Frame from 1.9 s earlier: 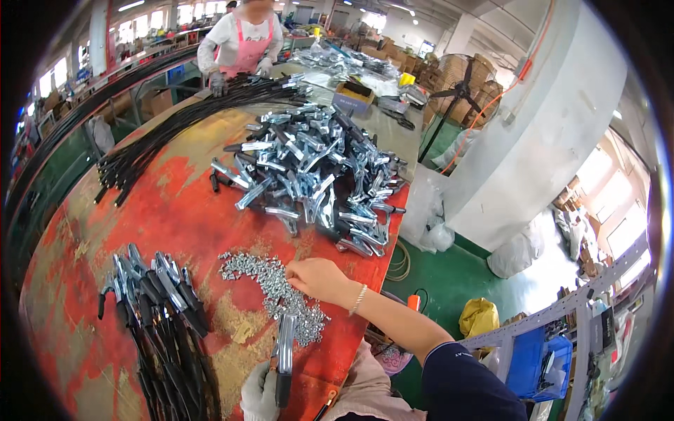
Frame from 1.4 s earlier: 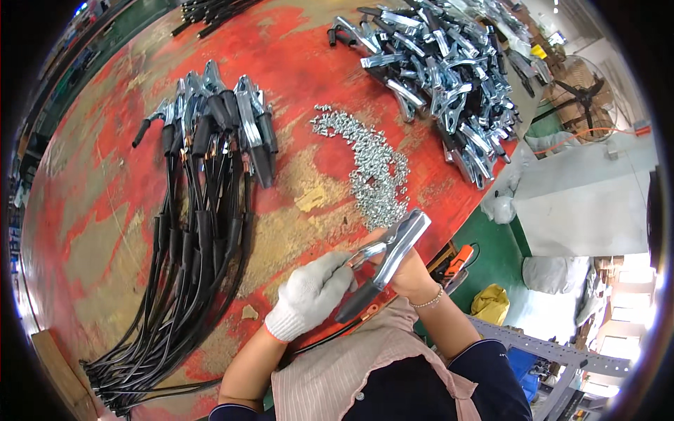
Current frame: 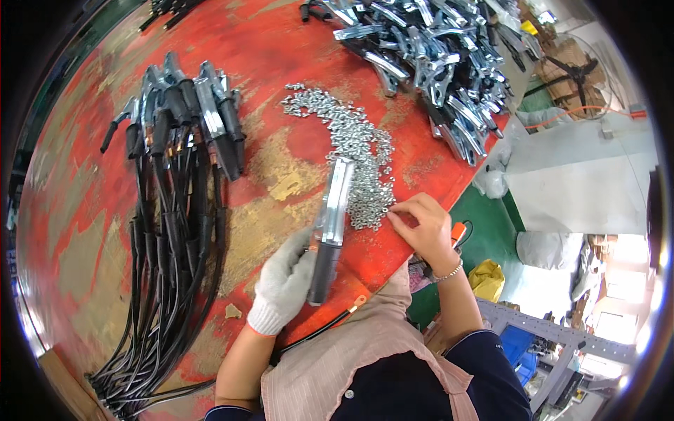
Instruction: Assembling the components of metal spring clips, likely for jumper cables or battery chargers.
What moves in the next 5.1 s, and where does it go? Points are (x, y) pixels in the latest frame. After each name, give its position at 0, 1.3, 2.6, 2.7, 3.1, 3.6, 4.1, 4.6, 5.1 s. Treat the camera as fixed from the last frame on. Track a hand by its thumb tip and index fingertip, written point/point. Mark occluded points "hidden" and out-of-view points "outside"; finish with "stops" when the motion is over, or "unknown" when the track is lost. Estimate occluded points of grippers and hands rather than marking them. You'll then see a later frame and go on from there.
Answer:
metal spring clamp with black cable: (331, 223) (353, 224) stops
right hand: (394, 216)/(399, 210) (329, 247)/(329, 235) stops

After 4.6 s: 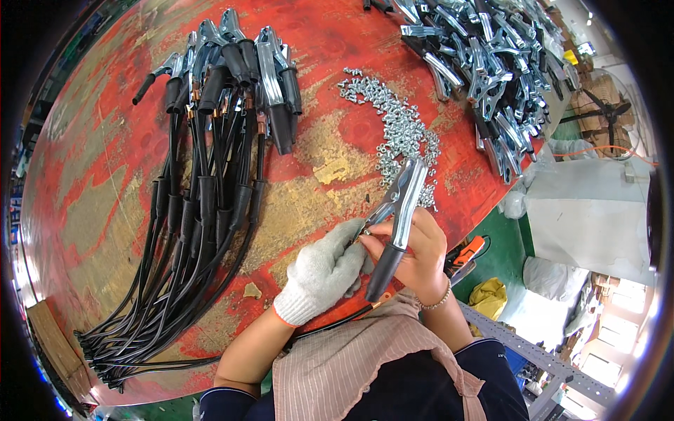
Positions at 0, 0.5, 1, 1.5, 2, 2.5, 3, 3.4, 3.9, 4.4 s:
metal spring clamp with black cable: (398, 221) (399, 221) (397, 220) (395, 219) (394, 220) (345, 199) (307, 138) (321, 134) stops
metal spring clamp with black grip: hidden hidden hidden hidden hidden hidden hidden (536, 113) (443, 232) (438, 251)
black cable with copper lug: (344, 319) (344, 319) (344, 319) (344, 319) (344, 319) (344, 319) (344, 319) (354, 310) (342, 266) (355, 264)
left hand: (357, 247)/(360, 224) (358, 249)/(361, 225) (357, 247)/(360, 225) (356, 247)/(358, 224) (354, 249)/(357, 226) (318, 230)/(318, 210) (275, 184)/(263, 156) (350, 318)/(349, 305) (344, 270)/(340, 259) (361, 269)/(355, 271)
right hand: (370, 240)/(377, 227) (369, 239)/(373, 227) (368, 238)/(375, 227) (369, 247)/(377, 235) (371, 254)/(375, 237) (381, 234)/(390, 228) (505, 137)/(508, 127) (553, 127)/(554, 119) (485, 238)/(469, 216) (459, 258)/(455, 218)

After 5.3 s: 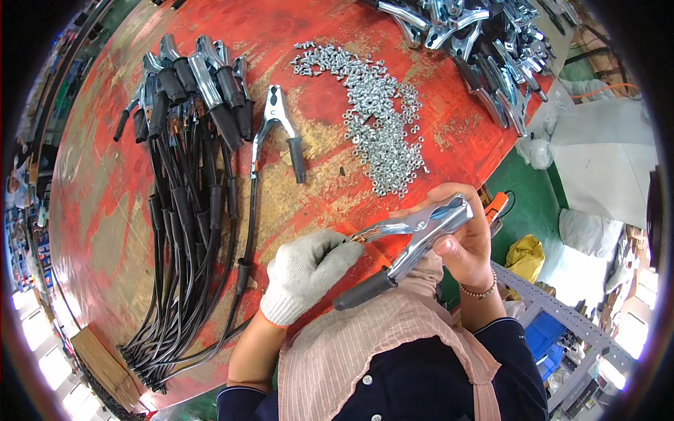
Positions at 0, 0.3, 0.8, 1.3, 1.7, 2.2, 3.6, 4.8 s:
metal spring clamp with black grip: (416, 234) (414, 235) (396, 212) (401, 222) (412, 228) (327, 185) (377, 187) (372, 190)
black cable with copper lug: (342, 244) (351, 242) (347, 230) (348, 238) (349, 242) hidden (344, 216) (343, 219)
left hand: (354, 250)/(346, 248) (357, 246)/(358, 229) (352, 236)/(358, 225) (351, 241)/(358, 231) (356, 245)/(357, 220) (326, 223)/(338, 206) (345, 224)/(349, 201) (341, 223)/(345, 203)
right hand: (437, 246)/(433, 188) (436, 244)/(428, 195) (403, 99)/(408, 97) (377, 193)/(376, 190) (388, 219)/(376, 223) (423, 181)/(424, 174) (352, 215)/(350, 201) (351, 216)/(352, 202)

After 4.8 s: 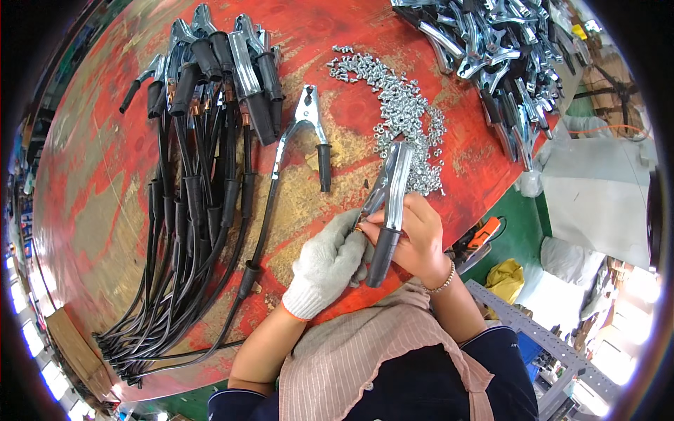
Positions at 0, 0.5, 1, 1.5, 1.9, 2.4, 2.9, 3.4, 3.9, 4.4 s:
metal spring clamp with black cable: (307, 118) (307, 118) (307, 118) (307, 118) (307, 118) (282, 132) (302, 171) (373, 266) (373, 273) (373, 273)
metal spring clamp with black grip: (390, 205) (391, 207) (395, 212) (386, 190) (355, 163) (307, 178) (303, 211) (366, 314) stops
black cable with copper lug: (355, 230) (355, 231) (355, 233) (349, 250) (306, 282) (239, 244) (219, 252) (287, 337) stops
bundle of black cables with clamps: (195, 187) (195, 187) (195, 187) (195, 187) (235, 187) (195, 170) (179, 198) (235, 248) (244, 246) (244, 246)
metal spring clamp with black cable: (152, 74) (152, 74) (152, 74) (152, 74) (152, 74) (163, 38) (170, 71) (244, 84) (231, 75) (178, 147)
left hand: (357, 235)/(361, 215) (358, 236)/(360, 214) (362, 241)/(364, 221) (341, 270)/(336, 235) (150, 343)/(147, 354) (92, 213)/(80, 210) (157, 152)/(151, 150) (204, 175)/(197, 154) (216, 120)/(205, 107) (175, 246)/(182, 226)
right hand: (368, 229)/(372, 216) (374, 240)/(373, 224) (377, 244)/(378, 228) (399, 212)/(399, 162) (359, 162)/(369, 123) (345, 202)/(367, 148) (421, 283)/(421, 273) (443, 223)/(451, 213) (469, 230)/(470, 226) (489, 205)/(474, 167)

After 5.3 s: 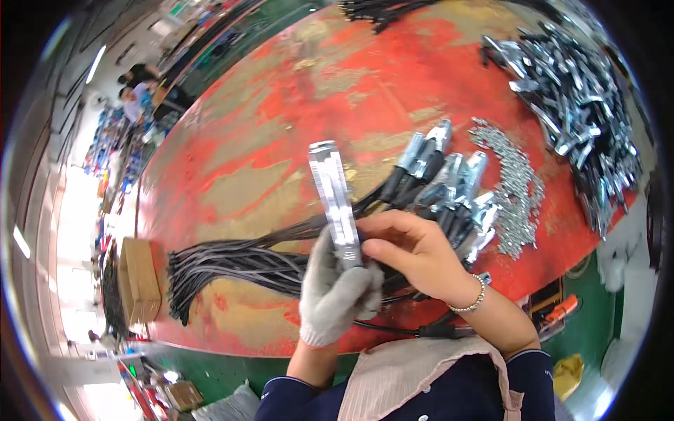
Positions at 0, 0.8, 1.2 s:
metal spring clamp with black cable: (337, 205) (372, 170) (336, 171)
left hand: (363, 271)/(345, 224) (379, 214)/(359, 182) (359, 215)/(343, 185)
right hand: (367, 251)/(355, 226) (538, 314)/(549, 321) (541, 313)/(549, 312)

